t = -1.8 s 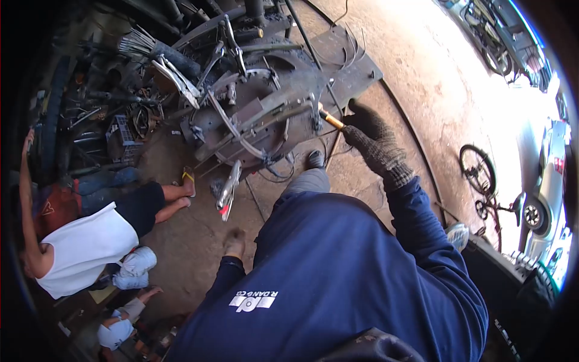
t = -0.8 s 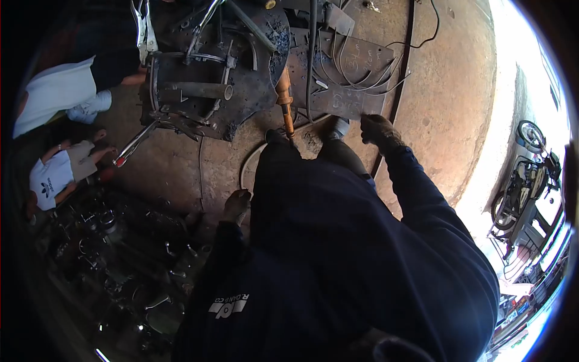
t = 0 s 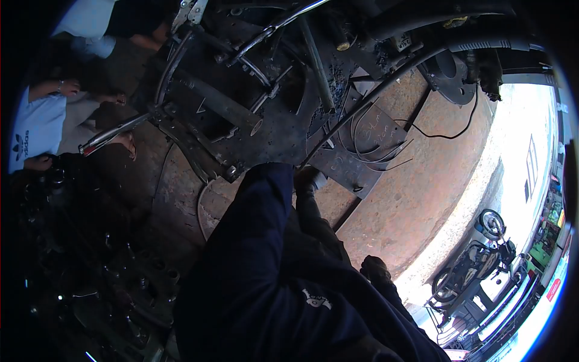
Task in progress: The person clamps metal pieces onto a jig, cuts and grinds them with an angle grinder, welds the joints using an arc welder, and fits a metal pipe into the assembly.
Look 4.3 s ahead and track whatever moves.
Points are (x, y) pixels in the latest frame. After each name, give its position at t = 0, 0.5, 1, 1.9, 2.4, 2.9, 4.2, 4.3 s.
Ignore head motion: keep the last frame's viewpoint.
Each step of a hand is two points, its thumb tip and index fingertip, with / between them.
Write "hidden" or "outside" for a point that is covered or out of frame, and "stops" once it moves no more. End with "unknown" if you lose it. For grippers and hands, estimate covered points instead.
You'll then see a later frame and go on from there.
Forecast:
orange angle grinder: (294, 183) (301, 206) (358, 154) (362, 56) (333, 19) (317, 20) (310, 24) (308, 24)
left hand: (304, 137)/(288, 123) (294, 233)/(292, 197) (377, 274)/(373, 166) (423, 96)/(388, 51) (374, 38)/(351, 25) (332, 28)/(318, 23) (336, 28)/(315, 19) (327, 21)/(314, 19)
right hand: (365, 257)/(364, 262) (340, 238)/(345, 234) (339, 291)/(330, 229) (391, 225)/(383, 177) (386, 137)/(393, 83) (380, 131)/(383, 81) (377, 125)/(380, 76) (376, 124)/(379, 74)

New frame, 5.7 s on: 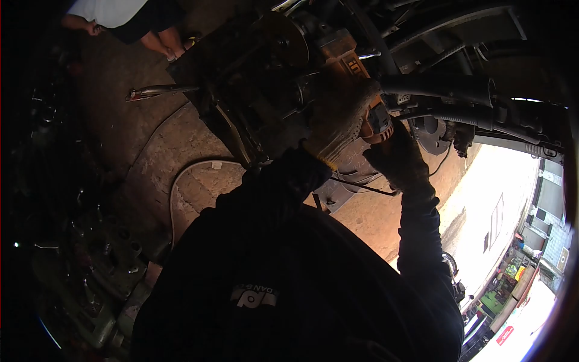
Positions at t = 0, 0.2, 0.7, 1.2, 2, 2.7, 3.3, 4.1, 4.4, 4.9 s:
orange angle grinder: (350, 74) (350, 73) (350, 72) (350, 70) (354, 73) (351, 71) (348, 69) (389, 82) (389, 87) (390, 87)
right hand: (369, 152)/(382, 118) (368, 152)/(383, 116) (370, 152)/(382, 117) (371, 151)/(383, 114) (373, 153)/(383, 119) (374, 150)/(383, 113) (370, 147)/(384, 111) (367, 158)/(388, 120) (354, 170)/(383, 130) (356, 167)/(383, 137)

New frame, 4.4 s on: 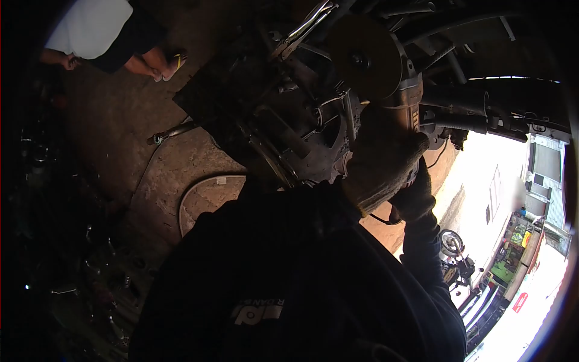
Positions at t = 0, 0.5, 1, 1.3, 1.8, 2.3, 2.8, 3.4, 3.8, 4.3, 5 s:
orange angle grinder: (405, 113) (408, 116) (457, 126) (404, 110) (371, 95) (369, 94) (370, 94) (368, 92) (366, 91) stops
left hand: (420, 142)/(396, 111) (424, 149)/(404, 121) (475, 171)/(469, 163) (433, 135)/(422, 127) (398, 116)/(389, 110) (396, 112)/(383, 103) (395, 111)/(381, 104) (392, 110)/(386, 110) (391, 108)/(384, 110) (396, 108)/(388, 112) (391, 109)/(385, 114)
right hand: (379, 185)/(399, 147) (384, 184)/(401, 156) (430, 190)/(446, 151) (406, 173)/(417, 133) (387, 161)/(396, 117) (386, 159)/(393, 118) (386, 160)/(395, 116) (386, 157)/(394, 111) (385, 156)/(393, 111) (384, 156)/(394, 109) (386, 156)/(391, 114)

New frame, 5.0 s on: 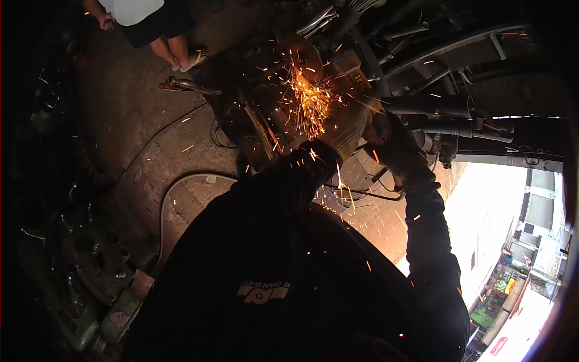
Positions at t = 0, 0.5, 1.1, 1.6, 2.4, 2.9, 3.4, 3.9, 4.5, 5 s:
orange angle grinder: (353, 83) (354, 83) (354, 83) (354, 83) (374, 90) (403, 136) (394, 205) (293, 224) (304, 157) (311, 151)
left hand: (374, 97)/(370, 105) (374, 98)/(368, 105) (376, 96)/(368, 104) (372, 99)/(367, 104) (393, 111)/(386, 105) (415, 164)/(410, 149) (390, 238)/(396, 203) (272, 231)/(281, 206) (287, 171)/(281, 153) (292, 165)/(286, 148)
right hand: (369, 148)/(378, 111) (367, 146)/(379, 109) (368, 146)/(379, 108) (369, 147)/(379, 109) (365, 154)/(383, 118) (361, 192)/(385, 164) (361, 226)/(358, 202) (292, 267)/(309, 264) (290, 278)/(296, 278) (302, 276)/(306, 276)

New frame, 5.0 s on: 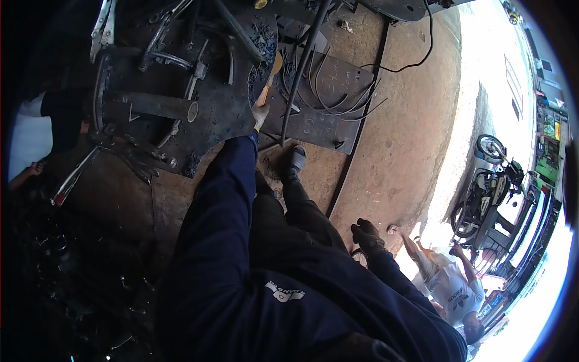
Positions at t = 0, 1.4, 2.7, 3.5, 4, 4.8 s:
orange angle grinder: (267, 88) (237, 148) (281, 95) (262, 136) (262, 136) hidden
left hand: (262, 117)/(245, 104) (238, 117)/(230, 113) (240, 138)/(225, 127) (38, 151)/(44, 135) (104, 85)/(114, 71) (113, 89)/(134, 76)
right hand: (351, 226)/(358, 221) (225, 163)/(251, 146) (261, 155)/(267, 155) (264, 212)/(275, 212) (279, 208)/(281, 208) (221, 216)/(222, 215)

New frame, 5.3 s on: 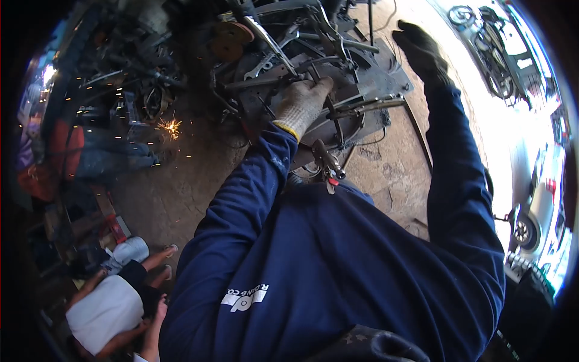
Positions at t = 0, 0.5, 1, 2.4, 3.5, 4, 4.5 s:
left hand: (331, 81)/(319, 93) (331, 80)/(318, 97) (324, 79)/(317, 95) (234, 91)/(236, 90) (258, 92)/(259, 91) (276, 93)/(276, 90) (294, 118)/(294, 115)
right hand: (394, 37)/(399, 28) (345, 46)/(350, 43) (391, 28)/(387, 26) (382, 162)/(379, 168) (353, 203)/(353, 204) (356, 202)/(354, 207) (383, 157)/(365, 159)

